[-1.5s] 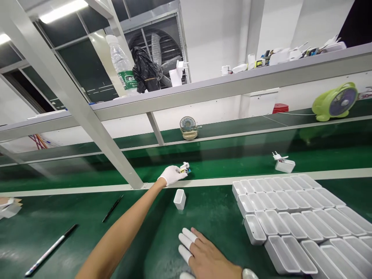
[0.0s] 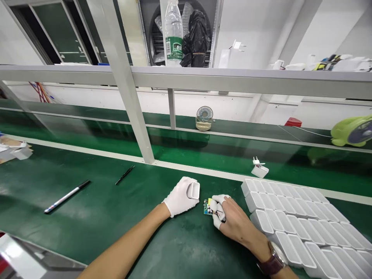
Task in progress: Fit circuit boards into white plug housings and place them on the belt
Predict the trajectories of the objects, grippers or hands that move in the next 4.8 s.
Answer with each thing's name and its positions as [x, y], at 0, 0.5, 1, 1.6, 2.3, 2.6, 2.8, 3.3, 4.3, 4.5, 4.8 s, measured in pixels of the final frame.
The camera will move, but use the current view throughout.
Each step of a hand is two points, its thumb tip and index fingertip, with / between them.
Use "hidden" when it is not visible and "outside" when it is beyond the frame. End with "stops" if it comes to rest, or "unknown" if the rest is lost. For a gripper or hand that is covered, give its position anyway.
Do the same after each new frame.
white plug housing: [194, 191] [197, 197] [197, 198] [198, 197] [201, 197] [205, 199] [206, 197] [207, 193] [190, 195] [188, 194] [189, 191]
circuit board with plug cap: [211, 207] [209, 199] [208, 198] [207, 197] [210, 195] [208, 196] [206, 191] [206, 185] [190, 188] [189, 187] [189, 185]
left hand: [196, 199]/[197, 183] [200, 204]/[202, 187] [201, 204]/[205, 190] [203, 203]/[206, 190] [203, 204]/[208, 190] [207, 214]/[209, 199] [208, 207]/[209, 203] [205, 198]/[205, 188] [197, 185]/[198, 177] [200, 188]/[200, 182] [199, 188]/[200, 185]
right hand: [220, 212]/[213, 200] [218, 211]/[218, 194] [217, 211]/[215, 194] [216, 212]/[214, 194] [216, 212]/[214, 194] [213, 211]/[217, 192] [213, 209]/[216, 195] [214, 212]/[207, 200] [203, 208]/[197, 201] [204, 208]/[198, 199] [203, 210]/[197, 197]

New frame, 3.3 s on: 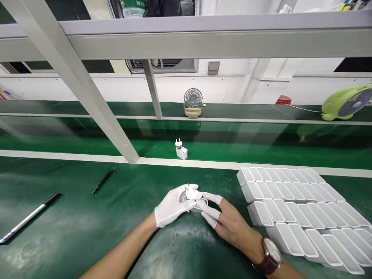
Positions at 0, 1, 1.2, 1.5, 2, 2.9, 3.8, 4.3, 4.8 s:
white plug housing: [197, 205] [150, 232] [139, 235] [149, 220] [158, 221] [129, 247] [169, 143] [98, 138] [98, 138]
circuit board with plug cap: [194, 195] [157, 217] [158, 213] [163, 206] [174, 196] [155, 214] [162, 141] [96, 141] [96, 141]
white plug housing: [260, 214] [260, 214] [260, 214] [260, 214] [260, 214] [260, 214] [260, 214] [260, 214] [220, 195]
left hand: [197, 201]/[197, 186] [186, 188]/[188, 176] [190, 190]/[191, 181] [190, 190]/[191, 184] [195, 202]/[189, 177] unknown
right hand: [209, 214]/[200, 204] [196, 212]/[188, 205] [197, 211]/[189, 203] [196, 212]/[188, 201] [204, 198]/[200, 186] [203, 213]/[197, 202] [187, 245]/[181, 234] unknown

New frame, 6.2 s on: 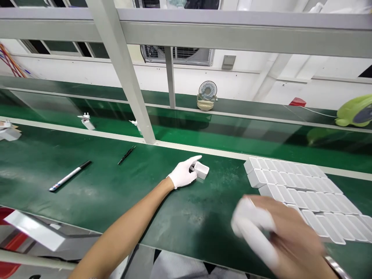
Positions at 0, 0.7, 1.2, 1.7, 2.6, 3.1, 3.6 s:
white plug housing: [201, 170] [198, 170] [194, 170] [194, 169] [196, 172] [194, 172] [195, 164]
left hand: [194, 174]/[201, 157] [198, 178]/[201, 156] [198, 174]/[197, 159] [202, 173]/[198, 158] [203, 180]/[203, 165] [198, 180]/[202, 159] [200, 173]/[198, 153]
right hand: [237, 225]/[236, 232] [213, 188]/[207, 185] [211, 192]/[207, 188] [210, 191]/[205, 187] [210, 193]/[208, 193] [208, 200]/[207, 201] [203, 205]/[200, 198]

